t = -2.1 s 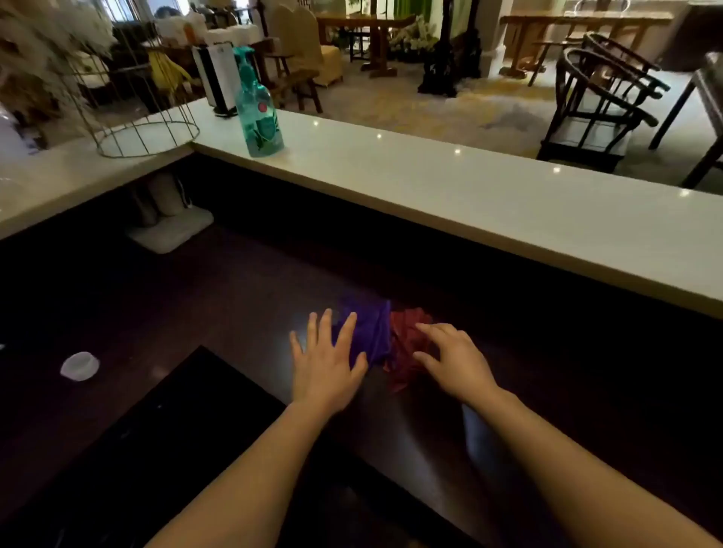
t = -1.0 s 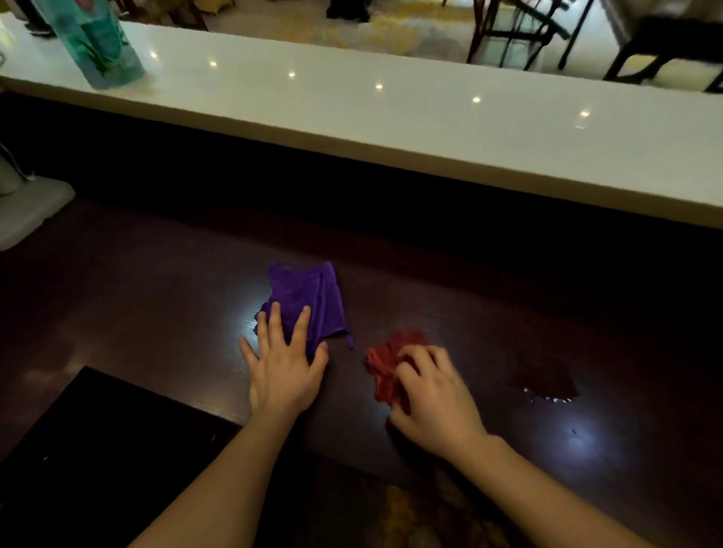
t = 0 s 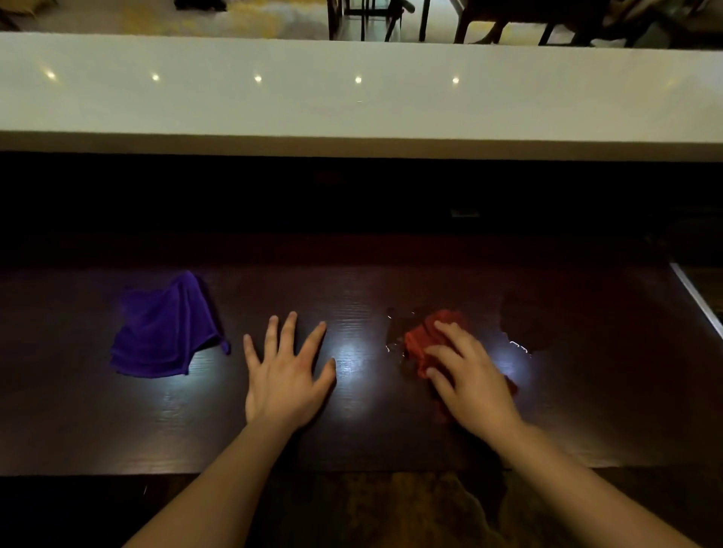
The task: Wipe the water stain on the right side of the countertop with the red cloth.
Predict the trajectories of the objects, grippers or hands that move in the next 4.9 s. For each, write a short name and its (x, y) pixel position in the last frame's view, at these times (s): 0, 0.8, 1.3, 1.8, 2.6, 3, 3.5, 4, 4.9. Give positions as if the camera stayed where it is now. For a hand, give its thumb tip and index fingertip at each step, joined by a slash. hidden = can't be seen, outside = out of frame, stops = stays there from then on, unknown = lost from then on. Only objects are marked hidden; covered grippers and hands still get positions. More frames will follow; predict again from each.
red cloth: (443, 347) (440, 318) (398, 313) (454, 331) (432, 305) (469, 383) (414, 377) (389, 376) (412, 380)
right hand: (432, 375)/(429, 356) (428, 317)/(426, 305) (384, 318)/(379, 309) (468, 304)/(461, 301) (409, 303)/(408, 278) (456, 385)/(443, 361) (405, 398)/(391, 375) (378, 396)/(362, 373) (398, 400)/(382, 377)

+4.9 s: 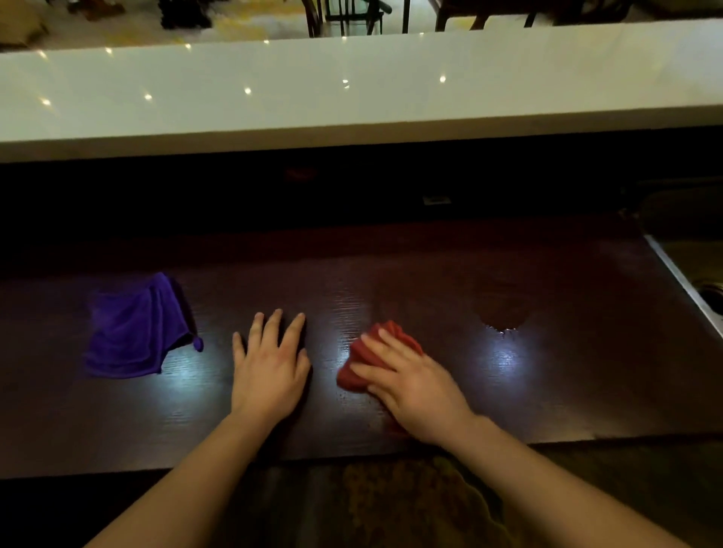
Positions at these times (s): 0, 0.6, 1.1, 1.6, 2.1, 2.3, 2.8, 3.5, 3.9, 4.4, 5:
red cloth: (381, 365) (558, 346) (579, 322) (537, 295) (534, 300) (469, 328) (514, 303) (459, 389) (435, 346) (482, 330) (434, 342)
left hand: (303, 348)/(298, 314) (396, 340)/(376, 303) (396, 342)/(378, 307) (395, 341)/(377, 307) (396, 341)/(385, 306) (393, 341)/(383, 307) (390, 340)/(384, 308) (392, 340)/(385, 308) (385, 339)/(382, 309) (384, 340)/(378, 313) (380, 339)/(376, 312)
right hand: (368, 386)/(352, 364) (541, 345)/(533, 321) (564, 320)/(558, 301) (522, 287)/(517, 270) (515, 298)/(506, 280) (453, 336)/(439, 322) (524, 278)/(513, 271) (443, 406)/(434, 362) (421, 352)/(419, 319) (470, 327)/(471, 299) (424, 349)/(415, 319)

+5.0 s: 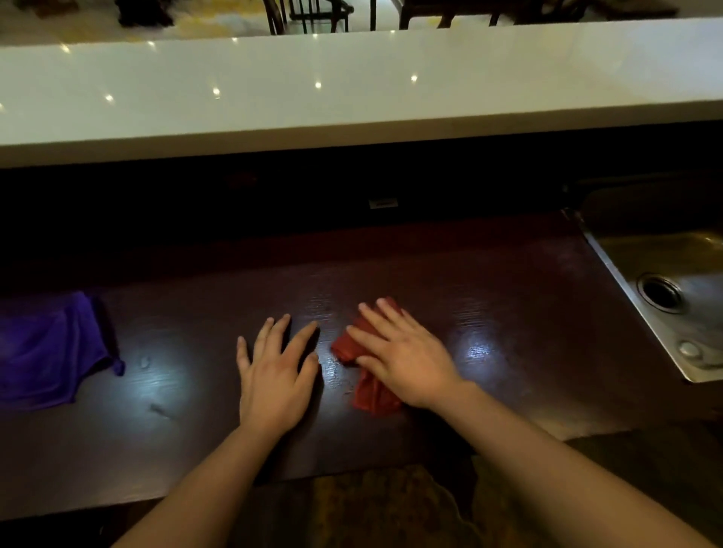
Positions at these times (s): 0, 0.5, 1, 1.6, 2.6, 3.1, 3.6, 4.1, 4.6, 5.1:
red cloth: (373, 353) (351, 382) (340, 388) (353, 349) (461, 316) (381, 307) (341, 357) (279, 324) (289, 294) (352, 356)
left hand: (313, 353)/(313, 323) (248, 379)/(245, 341) (244, 377)/(241, 343) (242, 375)/(230, 336) (247, 377)/(243, 345) (247, 378)/(243, 345) (230, 374)/(227, 342) (178, 383)/(186, 348) (165, 389)/(170, 361) (194, 382)/(188, 354)
right hand: (362, 360)/(355, 329) (333, 388)/(339, 349) (329, 401)/(321, 364) (340, 353)/(335, 322) (448, 312)/(454, 289) (366, 306)/(373, 280) (332, 360)/(326, 325) (255, 322)/(263, 292) (269, 294)/(279, 269) (339, 355)/(345, 324)

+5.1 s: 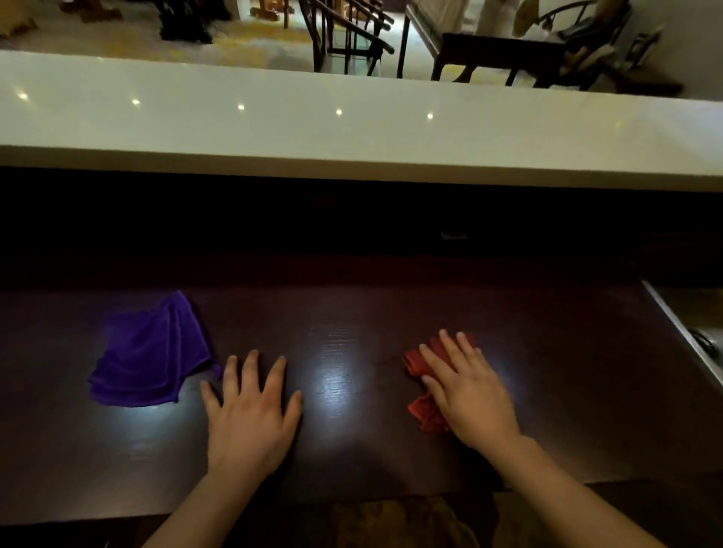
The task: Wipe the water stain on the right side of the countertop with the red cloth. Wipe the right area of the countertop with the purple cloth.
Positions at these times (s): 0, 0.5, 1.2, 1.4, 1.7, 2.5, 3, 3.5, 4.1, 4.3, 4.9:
red cloth: (438, 379) (446, 370) (503, 361) (492, 359) (344, 373) (266, 296) stops
purple cloth: (151, 353) (151, 353) (151, 353) (151, 353) (151, 353) (142, 345) (313, 412) (341, 432) (486, 363) (468, 359) (468, 406)
left hand: (297, 391)/(280, 363) (358, 377)/(346, 345) (354, 372)/(345, 342) (353, 372)/(345, 341) (302, 389)/(307, 353) (140, 399)/(124, 361) (156, 404)/(148, 369) (279, 402)/(281, 370) (386, 380)/(373, 345) (387, 383)/(372, 347) (397, 394)/(396, 358)
right hand: (429, 377)/(429, 347) (441, 367)/(435, 339) (499, 357)/(490, 332) (480, 353)/(481, 328) (343, 389)/(332, 352) (121, 353)/(116, 317) (311, 428)/(299, 396) (318, 481)/(308, 431) (457, 378)/(464, 344) (435, 375)/(445, 338) (450, 435)/(450, 390)

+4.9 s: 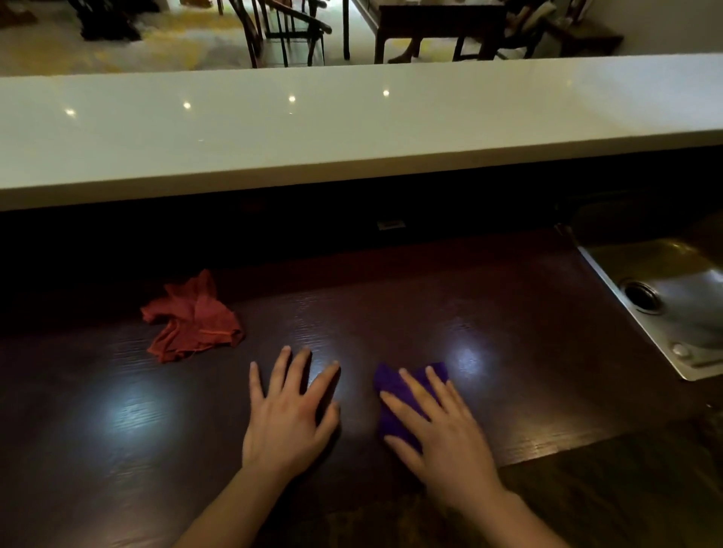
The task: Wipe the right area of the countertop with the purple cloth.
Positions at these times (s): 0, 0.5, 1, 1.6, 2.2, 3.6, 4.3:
purple cloth: (411, 401) (450, 375) (446, 356) (422, 354) (331, 308) (519, 357) (422, 376)
left hand: (334, 403)/(333, 365) (343, 384)/(332, 359) (351, 379)/(333, 351) (349, 376)/(334, 352) (343, 377)/(328, 357) (390, 389)/(380, 360) (317, 414)/(314, 378)
right hand: (390, 436)/(388, 390) (430, 403)/(427, 364) (427, 377)/(425, 341) (409, 383)/(401, 346) (321, 333)/(311, 306) (501, 373)/(501, 342) (394, 409)/(389, 371)

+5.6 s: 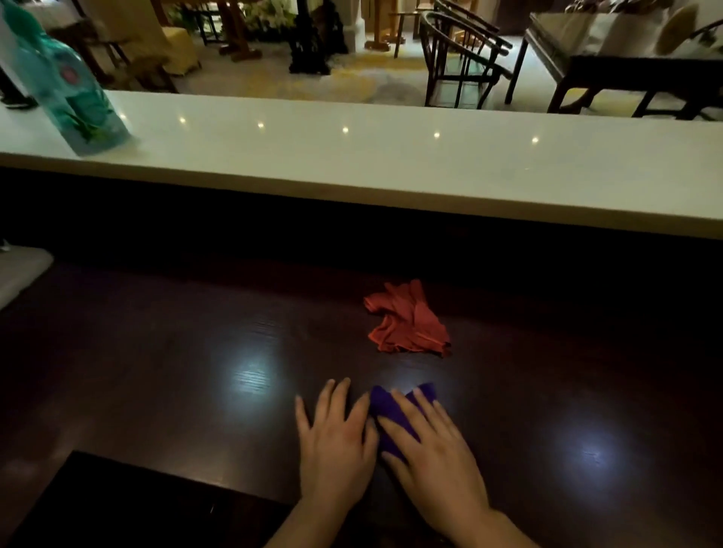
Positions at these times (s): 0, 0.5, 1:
purple cloth: (404, 418) (354, 346) (332, 322)
left hand: (371, 427)/(368, 406) (294, 413)/(297, 386) (257, 380)/(248, 354)
right hand: (385, 459)/(383, 418) (324, 368)/(328, 337) (310, 346)/(313, 316)

